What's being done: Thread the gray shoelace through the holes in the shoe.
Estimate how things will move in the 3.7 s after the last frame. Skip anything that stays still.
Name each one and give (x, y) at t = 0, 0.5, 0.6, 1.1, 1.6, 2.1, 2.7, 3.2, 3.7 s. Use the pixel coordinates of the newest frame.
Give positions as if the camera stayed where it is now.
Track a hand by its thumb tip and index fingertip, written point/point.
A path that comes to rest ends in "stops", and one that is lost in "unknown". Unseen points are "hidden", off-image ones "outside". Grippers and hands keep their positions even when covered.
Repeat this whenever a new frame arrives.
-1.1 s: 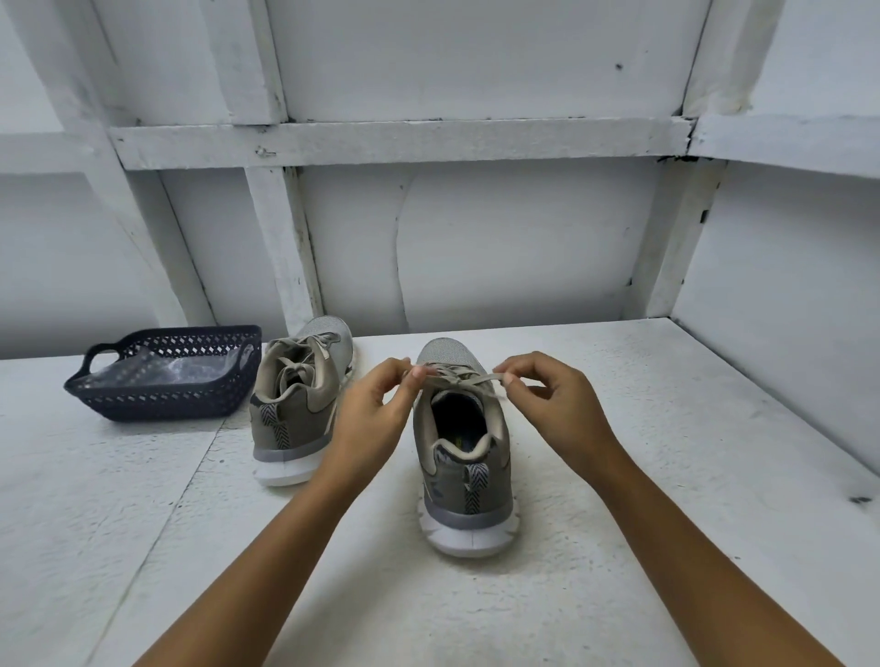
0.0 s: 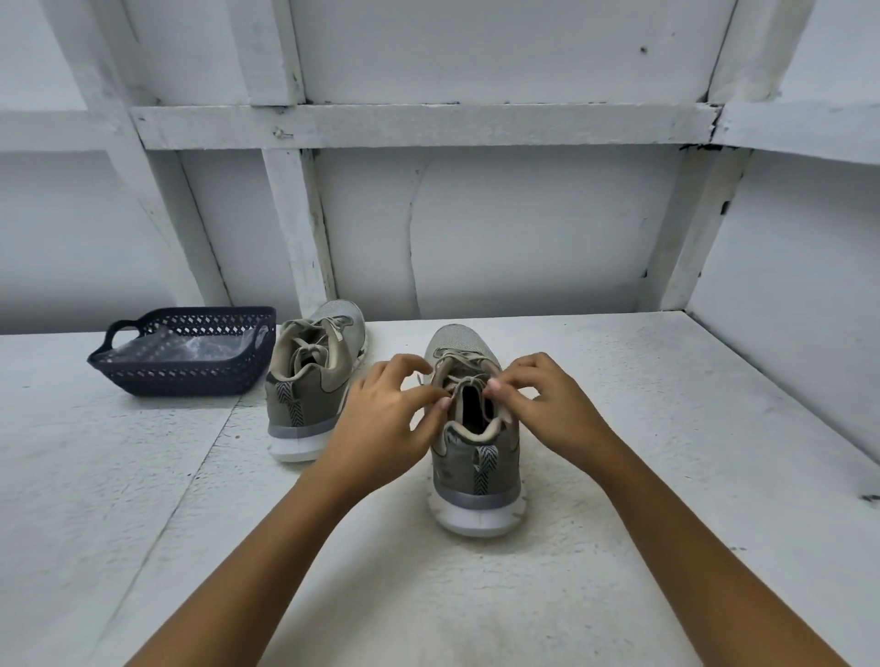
gray sneaker: (315, 381) (315, 381) (317, 375) (304, 382) (292, 374) (277, 407) hidden hidden outside
gray sneaker: (470, 426) (468, 427) (468, 424) (424, 386) (405, 373) (399, 385) outside hidden outside
gray shoelace: (467, 378) (464, 384) (464, 381) (420, 350) (399, 338) (394, 350) outside hidden outside
left hand: (443, 400)/(441, 403) (361, 393)/(300, 355) (364, 398)/(281, 350) (351, 394)/(276, 364) (346, 400)/(288, 375) (346, 421)/(281, 392) outside unknown
right hand: (487, 383)/(483, 390) (446, 468)/(478, 410) (429, 481)/(475, 417) (392, 423)/(439, 379) (359, 411)/(442, 366) (361, 439)/(438, 375) outside unknown

